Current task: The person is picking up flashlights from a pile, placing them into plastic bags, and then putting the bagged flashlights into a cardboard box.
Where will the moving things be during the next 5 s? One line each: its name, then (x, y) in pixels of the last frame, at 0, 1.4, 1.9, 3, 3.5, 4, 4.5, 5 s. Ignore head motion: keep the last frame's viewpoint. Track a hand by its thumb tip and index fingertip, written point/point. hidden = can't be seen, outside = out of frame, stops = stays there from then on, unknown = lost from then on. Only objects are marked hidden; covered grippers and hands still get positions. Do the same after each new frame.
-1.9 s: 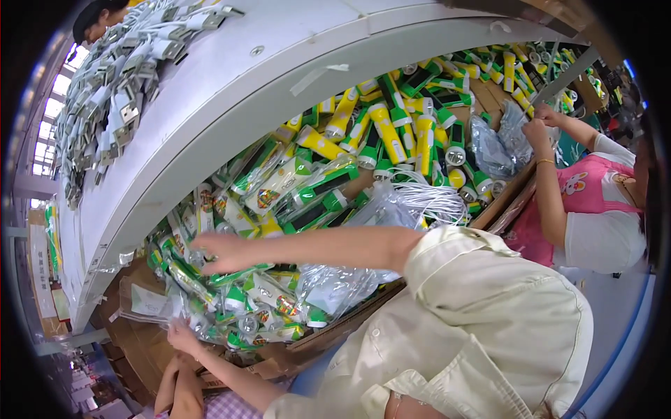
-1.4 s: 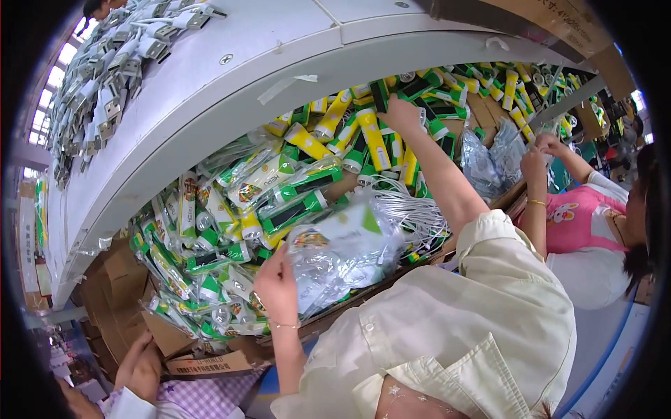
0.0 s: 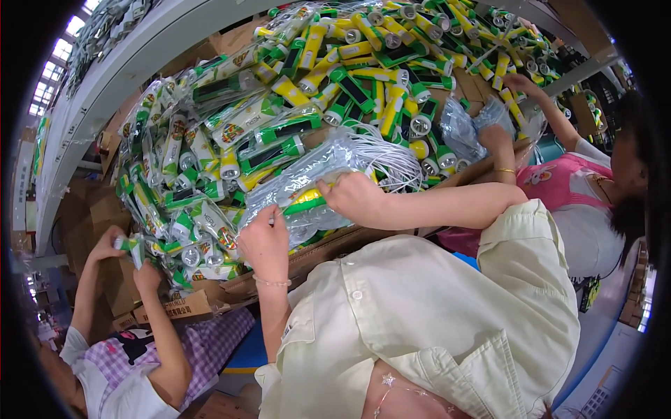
green and yellow flashlight: (311, 197) (314, 200) (311, 209) (180, 221) (133, 197) (133, 216) hidden hidden
clear printed plastic bag: (309, 189) (312, 198) (305, 206) (178, 214) (133, 197) (131, 214) hidden hidden
clear printed plastic bag: hidden hidden hidden hidden (294, 215) (288, 178) (316, 217) (317, 224)
white USB cable: hidden (250, 188) (315, 196) hidden hidden hidden hidden hidden
left hand: (275, 212)/(271, 208) (282, 202)/(282, 218) (289, 206)/(285, 212) (130, 230)/(130, 232) (121, 223)/(116, 227) (286, 208)/(292, 208) (300, 211)/(295, 206) (310, 225)/(303, 226)
right hand: (341, 200)/(318, 184) (281, 153)/(272, 151) (352, 188)/(350, 187) (303, 156)/(300, 144) (287, 194)/(282, 188) (311, 162)/(310, 160) (320, 195)/(306, 196) (329, 214)/(322, 217)

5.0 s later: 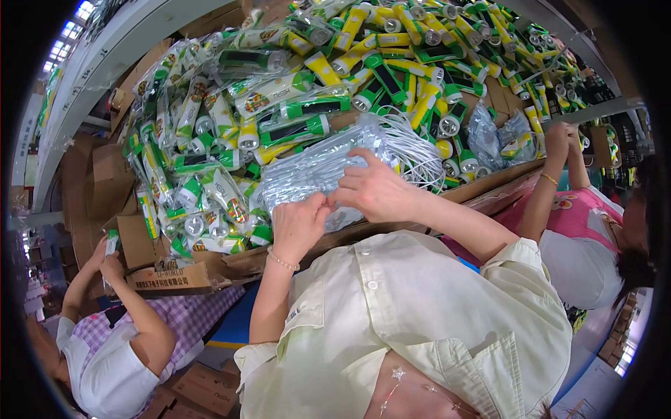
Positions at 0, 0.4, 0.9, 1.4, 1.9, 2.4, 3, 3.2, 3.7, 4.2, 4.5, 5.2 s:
green and yellow flashlight: (386, 81) (386, 81) (386, 81) (379, 61) (297, 211) (322, 187) (329, 184) (333, 182) (316, 189) (319, 186) (351, 166) (235, 162)
clear printed plastic bag: (335, 207) (329, 195) (322, 188) (318, 171) (325, 167) (326, 183) (327, 178) (331, 176) (315, 186) (316, 185) (346, 163) (232, 162)
white USB cable: hidden hidden hidden hidden hidden hidden (371, 73) (391, 46) (296, 183) (299, 188) hidden hidden
left hand: (329, 207)/(321, 207) (314, 197)/(305, 190) (266, 199)/(266, 200) (268, 187)/(266, 205) (277, 190)/(278, 198) (282, 194)/(278, 194) (286, 193)/(282, 200) (287, 190)/(283, 199) (281, 191)/(279, 197) (293, 204)/(289, 189) (283, 202)/(283, 195) (164, 183)/(164, 182)
right hand: (352, 199)/(343, 202) (367, 193)/(359, 191) (384, 99)/(377, 100) (376, 82)/(378, 74) (329, 207)/(310, 183) (345, 162)/(339, 152) (384, 80)/(379, 76) outside (325, 177)/(317, 177) (333, 168)/(329, 164) (287, 203)/(282, 195) (314, 132)/(319, 124)

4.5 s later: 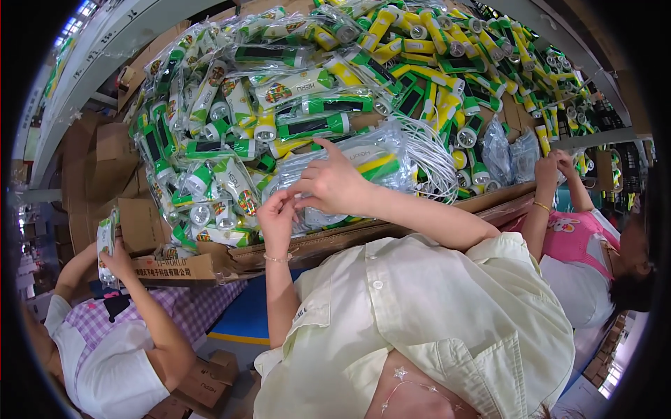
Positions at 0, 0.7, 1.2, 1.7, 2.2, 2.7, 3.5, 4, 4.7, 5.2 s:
green and yellow flashlight: (369, 169) (251, 153) (154, 133) stops
green and yellow flashlight: hidden hidden hidden hidden hidden hidden (444, 132) (477, 72) (322, 184) (335, 155)
clear printed plastic bag: (365, 166) (248, 153) (154, 133) stops
clear printed plastic bag: hidden hidden (332, 207) (341, 204) (345, 207) (345, 189) (328, 213) (343, 171) (333, 175) (342, 185)
left hand: (296, 199)/(296, 191) (173, 170)/(173, 168) (123, 156)/(112, 163) (338, 201)/(335, 195) (343, 204)/(339, 196) (321, 203)/(316, 198) (286, 203)/(283, 198) (296, 182)/(292, 201) (290, 189)/(294, 183) (310, 175)/(310, 182)
right hand: (302, 201)/(298, 192) (338, 131)/(343, 123) (350, 200)/(351, 189) (349, 196)/(350, 193) (357, 200)/(355, 198) (382, 201)/(380, 200) (450, 117)/(436, 109) (465, 95)/(469, 80) (366, 181)/(357, 167) (359, 167)/(349, 142)

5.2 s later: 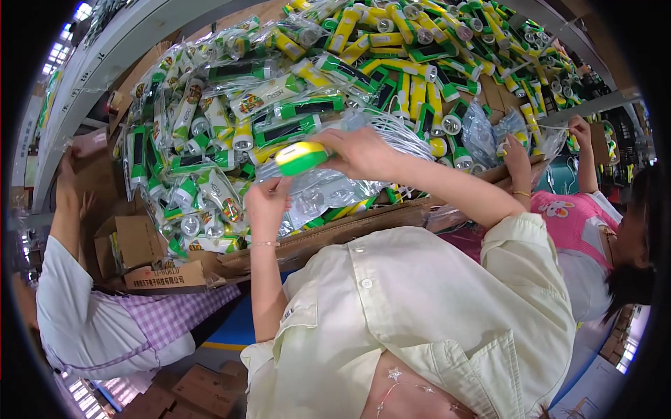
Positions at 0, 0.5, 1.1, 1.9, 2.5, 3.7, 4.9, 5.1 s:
green and yellow flashlight: (304, 157) (312, 171) (327, 170) (330, 166) (328, 167) (348, 152) (92, 174) hidden
clear printed plastic bag: (320, 186) (315, 177) (326, 164) (328, 163) (326, 164) (341, 156) (92, 173) hidden
white USB cable: hidden hidden hidden (404, 104) (429, 92) hidden hidden hidden
left hand: (286, 179)/(288, 186) (278, 184)/(283, 175) (285, 190)/(286, 190) (288, 184)/(287, 193) (287, 184)/(287, 192) (283, 191)/(284, 188) (88, 185)/(90, 188) (121, 178)/(114, 179)
right hand: (328, 166)/(315, 143) (345, 167)/(330, 154) (399, 101)/(410, 104) (405, 103)/(400, 96) (449, 97)/(445, 91) (285, 186)/(282, 177) (321, 181)/(321, 171) (323, 194)/(321, 182)

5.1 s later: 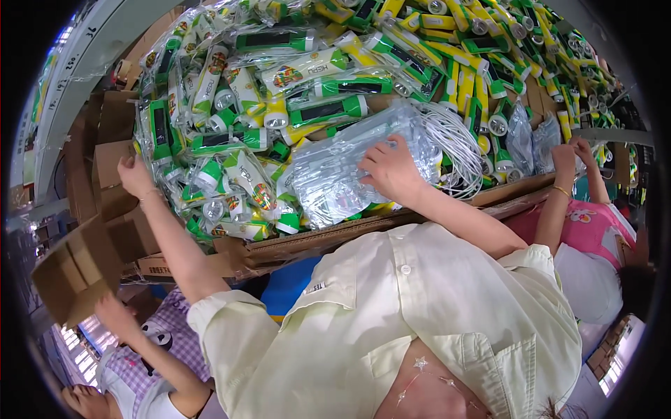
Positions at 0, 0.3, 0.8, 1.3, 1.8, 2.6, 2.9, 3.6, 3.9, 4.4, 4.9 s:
green and yellow flashlight: hidden hidden (482, 123) (482, 123) (482, 123) (472, 130) (486, 75) (363, 166) (375, 166) (385, 158) (373, 167)
clear printed plastic bag: (341, 183) (360, 182) (391, 184) (409, 190) (410, 204) (362, 177) (367, 172) (370, 168) (373, 164) (378, 151) (368, 163)
white USB cable: hidden hidden hidden hidden hidden hidden hidden hidden hidden (461, 117) (316, 176)
left hand: (136, 150)/(128, 151) (339, 159)/(342, 147) (374, 177)/(375, 163) (396, 191)/(388, 171) (358, 191)/(355, 185) (311, 171)/(304, 171) (313, 165)/(307, 173) (324, 175)/(325, 172) (337, 173)/(338, 170) (329, 166)/(332, 173) (329, 162)/(331, 170)
right hand: (367, 180)/(367, 168) (372, 179)/(374, 174) (408, 178)/(411, 174) (409, 178)/(410, 176) (420, 187)/(419, 186) (476, 124)/(461, 121) (493, 98)/(490, 81) (388, 166)/(375, 147) (393, 164)/(388, 149) (467, 118)/(469, 115) (374, 165)/(370, 161)

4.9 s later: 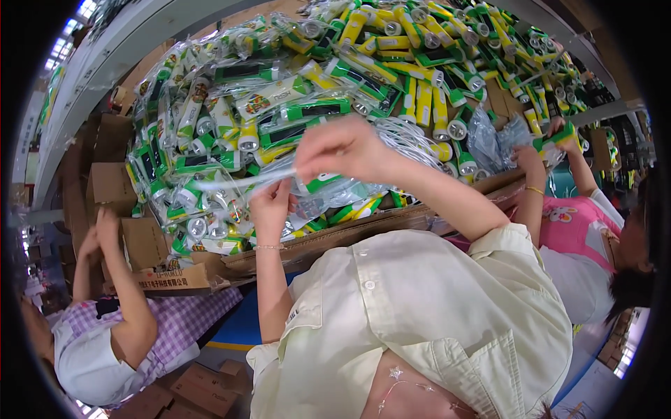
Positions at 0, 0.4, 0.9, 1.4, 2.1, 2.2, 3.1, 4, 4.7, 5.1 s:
green and yellow flashlight: (327, 178) (329, 172) (348, 157) (158, 158) hidden hidden hidden hidden hidden hidden
green and yellow flashlight: hidden hidden hidden hidden hidden hidden hidden (460, 108) (453, 58) (346, 186)
clear printed plastic bag: (327, 178) (326, 170) (343, 158) (156, 158) hidden hidden hidden hidden hidden hidden
clear printed plastic bag: hidden hidden hidden hidden (313, 207) (307, 215) (351, 211) (323, 192) (325, 185) (312, 175)
white USB cable: (262, 179) (313, 173) hidden hidden hidden hidden hidden hidden hidden hidden
left hand: (288, 179)/(292, 188) (291, 185)/(292, 182) (277, 186)/(278, 185) (105, 185)/(106, 185) (307, 189)/(309, 175) (313, 194)/(315, 180) (335, 190)/(332, 185) (258, 196)/(253, 194) (268, 185)/(261, 197) (298, 175)/(296, 177)
right hand: (313, 166)/(308, 163) (361, 156)/(356, 153) (291, 180)/(289, 174) (317, 158)/(317, 149) (321, 194)/(321, 189) (325, 199)/(326, 195) (354, 184)/(352, 181) (387, 140)/(384, 133) (453, 56)/(447, 57) (348, 203)/(322, 172)

